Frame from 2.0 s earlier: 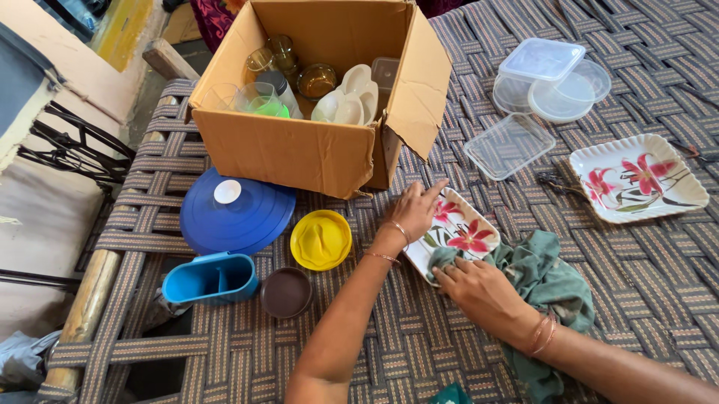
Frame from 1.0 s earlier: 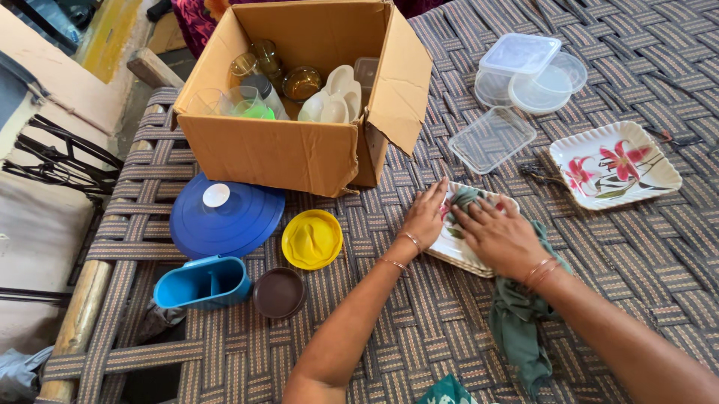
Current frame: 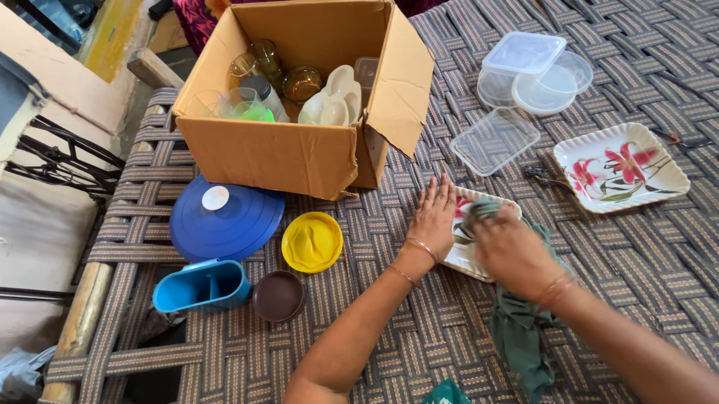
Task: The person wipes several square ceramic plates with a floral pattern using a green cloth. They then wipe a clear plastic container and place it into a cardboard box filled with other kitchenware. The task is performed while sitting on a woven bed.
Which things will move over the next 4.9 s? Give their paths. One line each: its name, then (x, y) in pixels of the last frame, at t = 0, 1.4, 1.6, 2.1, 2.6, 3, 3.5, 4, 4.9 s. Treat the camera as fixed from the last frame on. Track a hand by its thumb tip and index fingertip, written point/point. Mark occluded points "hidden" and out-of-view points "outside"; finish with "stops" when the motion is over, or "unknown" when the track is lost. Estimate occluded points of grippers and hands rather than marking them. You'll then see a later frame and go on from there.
green cloth: (519, 314) (591, 268) (562, 267) (565, 270) (666, 278) (641, 284) (615, 270) (622, 377) (533, 311)
stack of square floral plates: (474, 232) (465, 221) (465, 221) (472, 212) (608, 194) (647, 166) stops
square floral plate: (620, 167) (620, 167) (614, 160) (643, 129) outside (674, 116) (464, 241) (470, 226) (457, 224)
left hand: (446, 218)/(451, 182) (500, 289)/(504, 225) (494, 283)/(503, 224) (479, 249)/(497, 229) (598, 231)/(626, 221) (560, 189)/(573, 179) (422, 230)/(416, 213) (431, 230)/(413, 215) (429, 228)/(420, 212)
right hand: (483, 249)/(481, 224) outside/(677, 158) (590, 174)/(615, 153) (641, 163)/(658, 156) outside (679, 182)/(703, 170) (497, 284)/(481, 270) (630, 358)/(600, 338) (470, 229)/(469, 216)

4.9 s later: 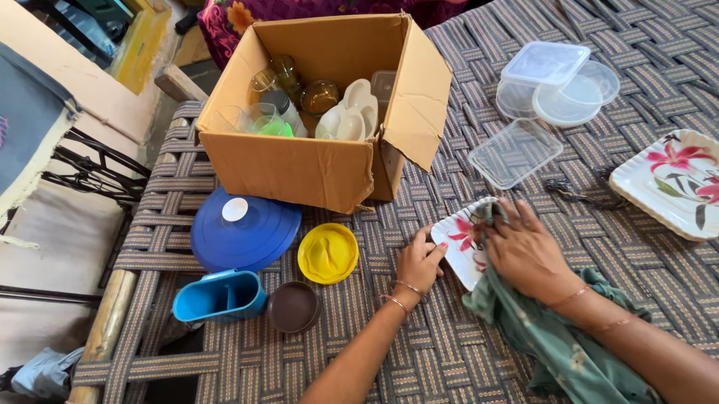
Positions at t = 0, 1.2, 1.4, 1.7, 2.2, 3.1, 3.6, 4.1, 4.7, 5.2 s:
green cloth: (556, 337) (577, 351) (571, 357) (593, 337) (577, 351) (568, 341) (561, 338) (591, 302) (576, 343) (574, 342)
left hand: (445, 244)/(435, 227) (486, 297)/(439, 227) (491, 296)/(436, 227) (494, 292)/(435, 228) (485, 286)/(428, 226) (494, 295)/(430, 220) (492, 297)/(431, 219) (491, 292)/(429, 217) (486, 288)/(432, 219) (483, 288)/(428, 219)
right hand: (487, 248)/(487, 233) (458, 276)/(453, 233) (460, 259)/(460, 221) (496, 279)/(504, 272) (474, 264)/(466, 230) (485, 255)/(473, 211) (493, 279)/(504, 263) (689, 250)/(661, 259) (474, 264)/(472, 238) (462, 271)/(453, 243)

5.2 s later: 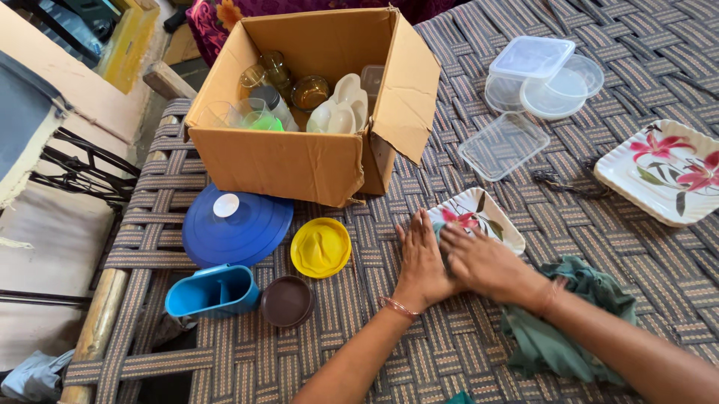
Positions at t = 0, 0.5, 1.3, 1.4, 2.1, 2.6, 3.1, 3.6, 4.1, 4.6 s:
green cloth: (562, 325) (557, 323) (567, 337) (564, 341) (568, 328) (561, 317) (560, 313) (550, 322) (563, 313) (569, 302)
square floral plate: (475, 229) (474, 234) (478, 245) (477, 246) (481, 234) (477, 227) (473, 225) (468, 230) (474, 228) (477, 237)
left hand: (474, 276)/(419, 210) (478, 283)/(418, 211) (482, 291)/(425, 220) (482, 290)/(426, 220) (471, 272)/(422, 212) (477, 278)/(424, 209) stops
right hand: (453, 260)/(444, 233) (460, 251)/(459, 231) (493, 284)/(499, 280) (490, 268)/(494, 251) (464, 261)/(458, 235) (465, 247)/(457, 224) (468, 236)/(476, 225) (467, 238)/(465, 214) (451, 259)/(450, 232) (468, 280)/(478, 281)

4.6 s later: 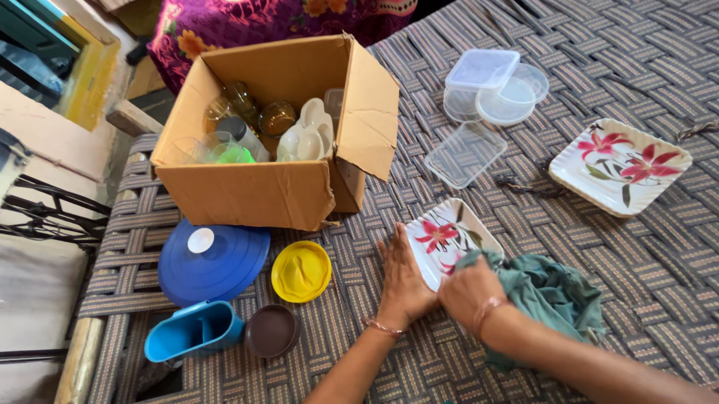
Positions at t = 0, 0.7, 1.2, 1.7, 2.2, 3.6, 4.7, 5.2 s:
green cloth: (545, 297) (533, 313) (530, 313) (541, 297) (523, 313) (530, 303) (529, 311) (528, 313)
left hand: (455, 281)/(395, 225) (461, 284)/(399, 228) (462, 280)/(403, 233) (432, 260)/(403, 228) (462, 281)/(408, 232) (457, 283)/(410, 231) (457, 283)/(413, 230) (458, 288)/(417, 234)
right hand: (448, 287)/(459, 287) (439, 253)/(436, 228) (426, 245)/(428, 215) (446, 289)/(454, 280) (437, 250)/(429, 224) (447, 280)/(443, 263) (438, 271)/(435, 245) (447, 262)/(446, 239)

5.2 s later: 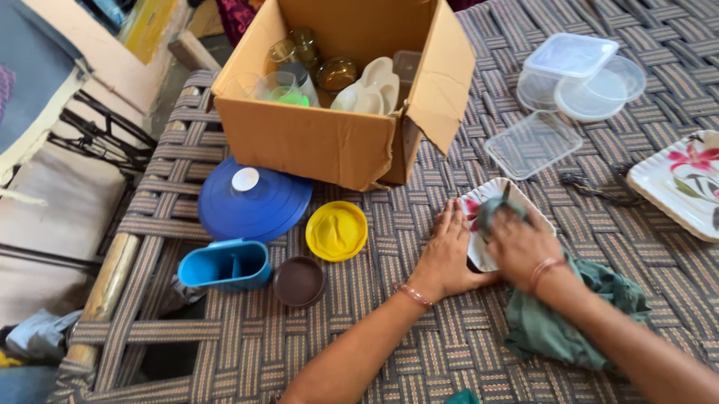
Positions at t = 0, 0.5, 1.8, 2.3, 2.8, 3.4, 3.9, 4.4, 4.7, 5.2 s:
green cloth: (567, 314) (562, 316) (559, 314) (562, 312) (558, 313) (559, 321) (559, 321) (578, 306) (557, 315) (546, 295)
square floral plate: (502, 223) (498, 222) (494, 229) (492, 226) (492, 226) (488, 229) (488, 228) (494, 227) (485, 225) (488, 227)
left hand: (495, 276)/(462, 214) (500, 274)/(461, 211) (487, 261)/(447, 208) (492, 271)/(449, 207) (485, 269)/(447, 208) (496, 274)/(447, 208) (500, 275)/(447, 208) (495, 270)/(449, 204) (499, 271)/(435, 207) (499, 270)/(435, 209)
right hand: (489, 247)/(492, 225) (490, 233)/(501, 213) (504, 242)/(508, 225) (484, 243)/(481, 217) (473, 251)/(470, 227) (486, 250)/(483, 226) (503, 240)/(518, 242) (501, 257)/(508, 252) (495, 232)/(493, 212) (469, 213)/(467, 191)

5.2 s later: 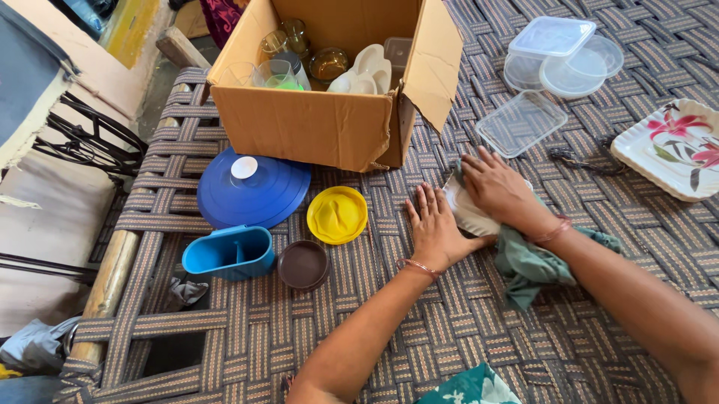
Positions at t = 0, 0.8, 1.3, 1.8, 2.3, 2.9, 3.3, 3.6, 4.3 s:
green cloth: (541, 260) (546, 272) (548, 276) (552, 283) (545, 278) (544, 284) (548, 285) (552, 284) (543, 277)
right hand: (464, 187)/(461, 167) (507, 194)/(513, 176) (492, 211)/(486, 190) (481, 228)/(473, 207) (492, 220)/(478, 190) (507, 211)/(493, 195) (509, 212)/(509, 204) (507, 226)/(513, 224) (495, 212)/(494, 182)

